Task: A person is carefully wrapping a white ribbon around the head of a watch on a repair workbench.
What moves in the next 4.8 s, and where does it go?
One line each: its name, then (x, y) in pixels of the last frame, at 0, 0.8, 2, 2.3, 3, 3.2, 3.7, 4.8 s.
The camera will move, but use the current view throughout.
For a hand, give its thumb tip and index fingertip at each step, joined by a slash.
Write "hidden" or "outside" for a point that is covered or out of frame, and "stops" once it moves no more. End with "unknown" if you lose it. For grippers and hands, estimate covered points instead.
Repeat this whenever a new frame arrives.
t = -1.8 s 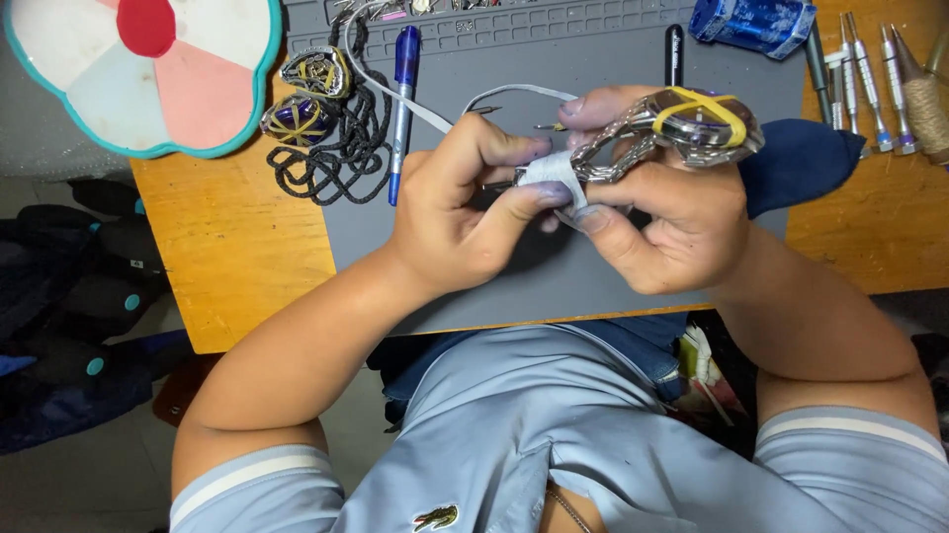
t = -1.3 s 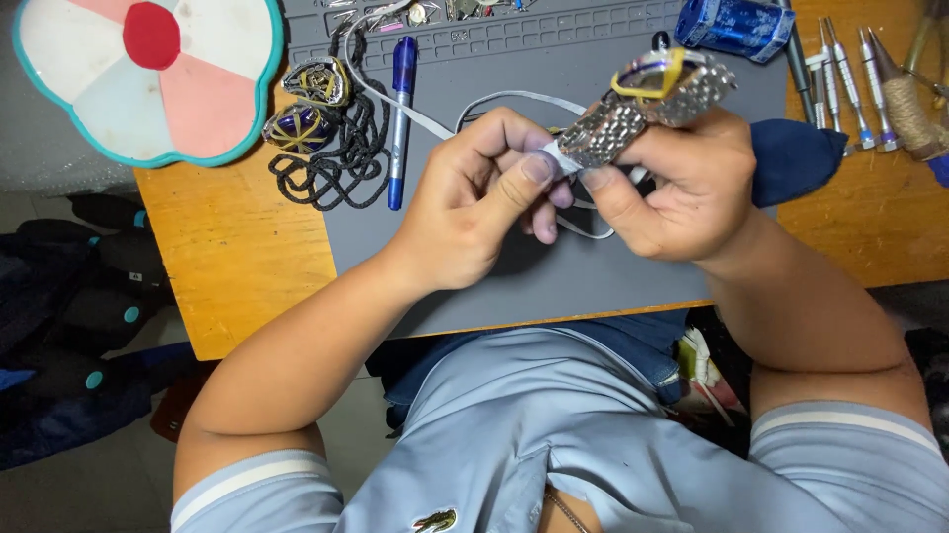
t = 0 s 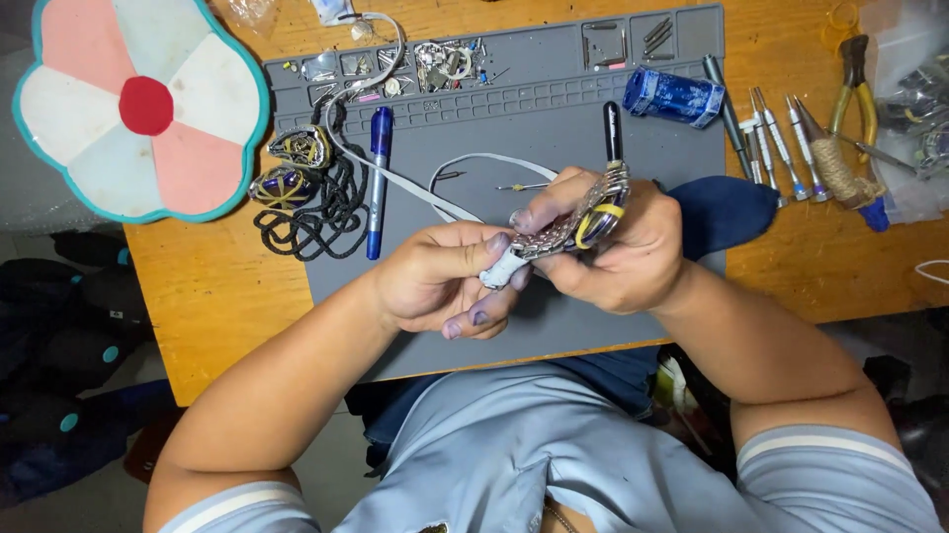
silver watch with yellow rubber bands: (578, 225) (567, 171) (546, 179) (561, 233) (575, 247) (564, 256) (549, 216) (510, 173)
white ribbon: (504, 268) (505, 213) (506, 236) (507, 276) (522, 289) (517, 249) (507, 217) (498, 212)
left hand: (495, 240)/(521, 281) (525, 227)/(518, 189) (497, 229)/(515, 226) (502, 269)/(512, 275) (516, 283)/(504, 259) (515, 265)/(504, 232) (511, 229)/(503, 211) (492, 196)/(501, 210)
right hand: (530, 249)/(531, 222) (539, 204)/(539, 204) (529, 235)/(536, 214) (528, 281)/(522, 210) (538, 289)/(532, 240) (577, 233)/(561, 215) (524, 217)/(545, 178) (526, 201)/(515, 175)

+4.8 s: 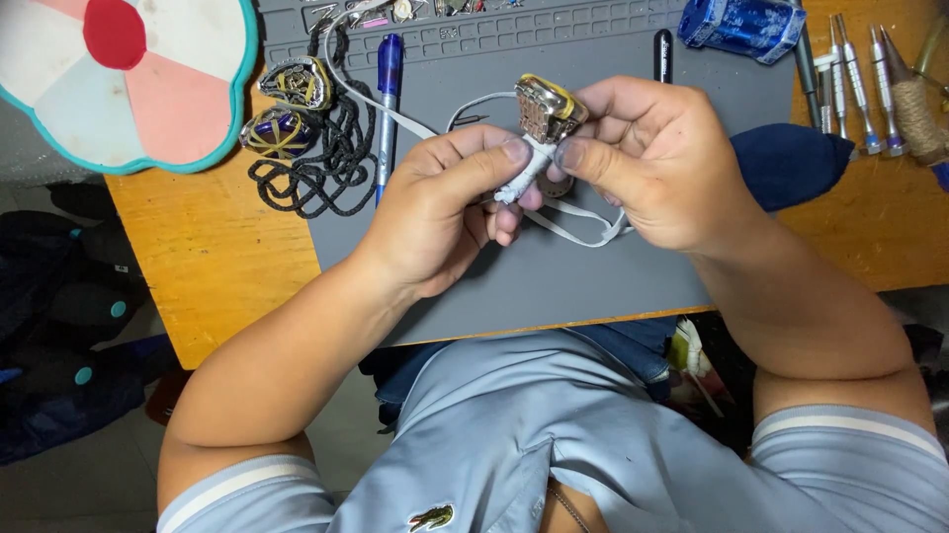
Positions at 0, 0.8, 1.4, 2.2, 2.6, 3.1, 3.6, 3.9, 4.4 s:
silver watch with yellow rubber bands: (544, 121) (583, 143) (575, 122) (561, 125) (560, 116) (576, 104) (546, 95) (554, 115) (552, 137)
white ribbon: (528, 169) (540, 201) (555, 179) (542, 189) (537, 175) (522, 160) (522, 144) (526, 149) (534, 165)
left hand: (523, 149)/(532, 167) (525, 192)/(559, 201) (553, 214)/(564, 178) (532, 169)/(554, 165) (527, 164)/(526, 147) (553, 173)/(544, 167) (533, 156)/(547, 129) (530, 162)/(545, 162) (535, 176)/(542, 187)
right hand: (561, 155)/(549, 124) (568, 197)/(575, 87) (566, 162)/(598, 76) (570, 151)/(604, 101) (573, 138)/(612, 132) (553, 141)/(629, 140) (562, 141)/(631, 118) (563, 147)/(642, 124) (563, 165)/(594, 58)

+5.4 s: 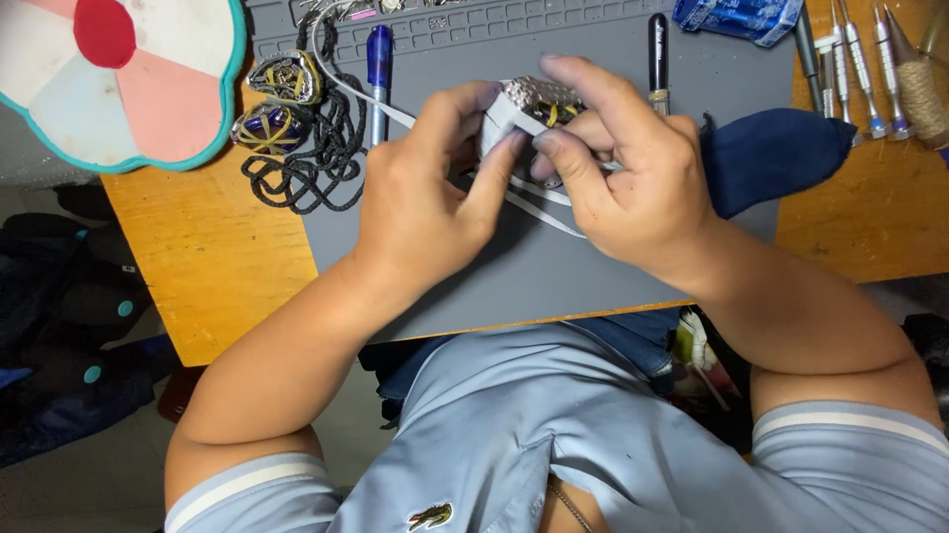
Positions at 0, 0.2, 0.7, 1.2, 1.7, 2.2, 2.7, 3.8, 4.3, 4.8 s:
silver watch with yellow rubber bands: (531, 104) (529, 95) (539, 59) (525, 94) (508, 100) (520, 103) (568, 121) (576, 167) (533, 123) (566, 87)
white ribbon: (509, 118) (507, 113) (514, 114) (516, 126) (516, 132) (506, 136) (513, 189) (524, 152) (515, 179) (528, 148)
left hand: (511, 143)/(493, 97) (513, 135)/(504, 105) (500, 128)/(528, 125) (502, 133)/(531, 129) (491, 118)/(486, 148) (481, 119)/(484, 141) (504, 161)/(520, 176) (544, 160)/(532, 135) (524, 140)/(533, 135) (510, 131)/(542, 150)
right hand: (551, 131)/(553, 63) (557, 124)/(574, 74) (577, 104)/(639, 3) (564, 118)/(603, 27) (545, 139)/(579, 60) (544, 144)/(544, 134) (581, 160)/(581, 133) (590, 112)/(563, 129) (561, 126)/(557, 119) (555, 134)/(550, 107)

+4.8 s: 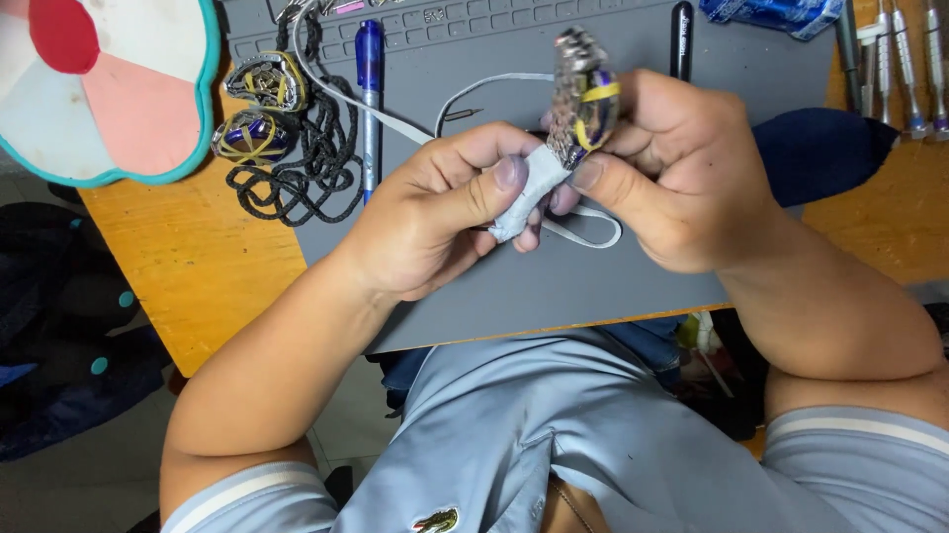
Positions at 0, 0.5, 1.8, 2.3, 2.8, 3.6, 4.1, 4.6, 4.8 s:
silver watch with yellow rubber bands: (578, 116) (591, 134) (592, 168) (610, 227) (591, 150) (574, 152) (575, 150) (558, 119) (563, 121)
white ribbon: (535, 182) (538, 194) (523, 237) (528, 283) (522, 188) (521, 209) (546, 206) (526, 167) (527, 175)
left hand: (516, 171)/(550, 184) (522, 176)/(562, 215) (518, 216)/(549, 252) (532, 258)/(560, 310) (533, 204)/(541, 186) (511, 187)/(545, 216) (535, 235)/(572, 260) (511, 166)/(512, 157) (508, 165)/(524, 167)
right hand: (565, 165)/(560, 133) (568, 182)/(558, 152) (576, 198)/(573, 157) (572, 243)/(563, 218) (576, 188)/(564, 152) (561, 195)/(580, 143) (568, 195)/(560, 179) (553, 164)/(539, 137) (564, 165)/(560, 155)

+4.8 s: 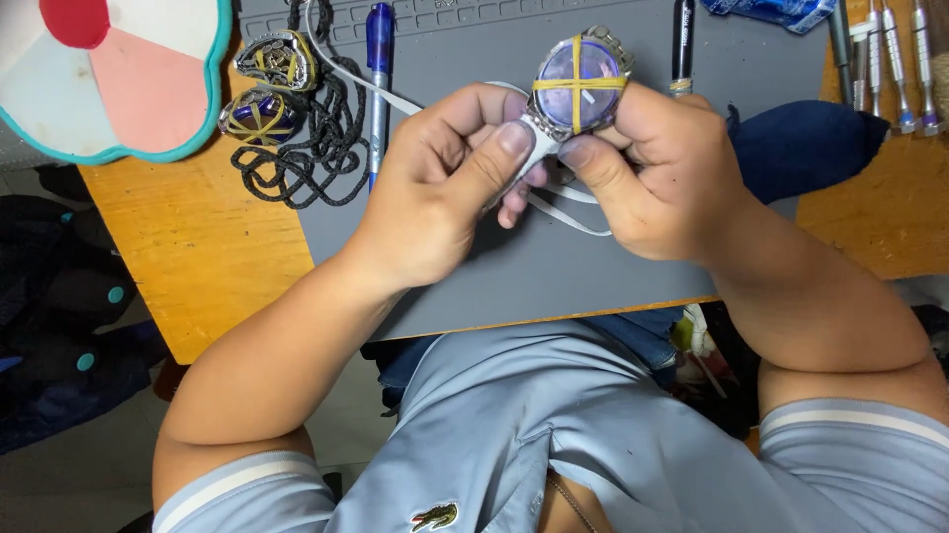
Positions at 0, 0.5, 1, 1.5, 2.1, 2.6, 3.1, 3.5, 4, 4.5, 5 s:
silver watch with yellow rubber bands: (572, 95) (601, 149) (586, 115) (590, 139) (602, 116) (576, 103) (580, 127) (599, 131) (571, 121) (585, 173) (592, 189)
white ribbon: (537, 148) (536, 212) (530, 152) (539, 188) (532, 151) (527, 134) (523, 192) (529, 171) (544, 147) (552, 196) (570, 197)
left hand: (520, 132)/(534, 138) (547, 181)/(561, 203) (547, 161)/(550, 155) (537, 169)/(553, 209) (556, 177)/(562, 111) (536, 147)/(549, 141) (531, 164)/(555, 180) (566, 197)/(573, 130) (544, 156)/(561, 163) (539, 175)/(563, 222) (552, 187)/(585, 207)
right hand: (571, 141)/(567, 134) (571, 185)/(571, 125) (563, 149)/(570, 111) (565, 189)/(565, 91) (570, 146)/(592, 111) (569, 144)/(616, 148) (569, 164)/(591, 96) (582, 153)/(600, 89) (573, 140)/(579, 72) (615, 206)/(583, 92) (612, 207)/(586, 153)

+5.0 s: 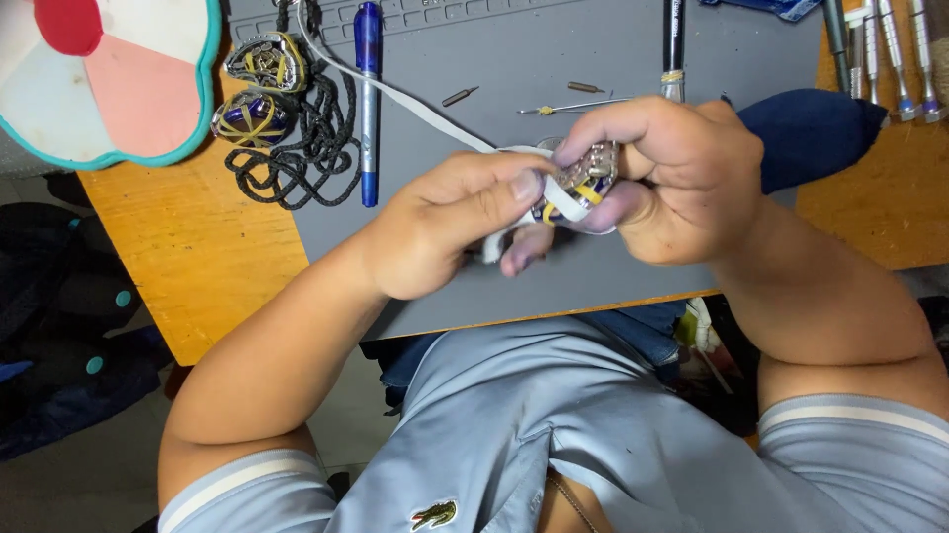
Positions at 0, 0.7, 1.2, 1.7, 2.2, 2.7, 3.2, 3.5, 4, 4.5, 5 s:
silver watch with yellow rubber bands: (572, 187) (550, 128) (545, 117) (547, 132) (570, 160) (551, 128) (528, 114) (531, 116) (558, 147) (559, 142) (549, 125)
white ribbon: (552, 195) (540, 130) (542, 117) (545, 138) (561, 175) (538, 141) (523, 125) (524, 123) (544, 158) (544, 148) (545, 130)
left hand: (531, 186)/(567, 205) (527, 157)/(544, 139) (513, 148)/(540, 141) (510, 150)/(538, 186) (531, 170)/(553, 223) (532, 172)/(530, 103) (505, 149)/(528, 133) (502, 140)/(519, 173) (512, 155)/(548, 189) (539, 190)/(559, 103) (522, 159)/(518, 123)
right hand: (591, 204)/(568, 152) (574, 134)/(557, 80) (587, 124)/(559, 47) (584, 152)/(567, 55) (586, 180)/(568, 111) (566, 139)/(557, 83) (559, 145)/(552, 30) (558, 145)/(553, 29) (569, 177)/(560, 79) (557, 169)/(566, 95) (557, 136)/(552, 80)

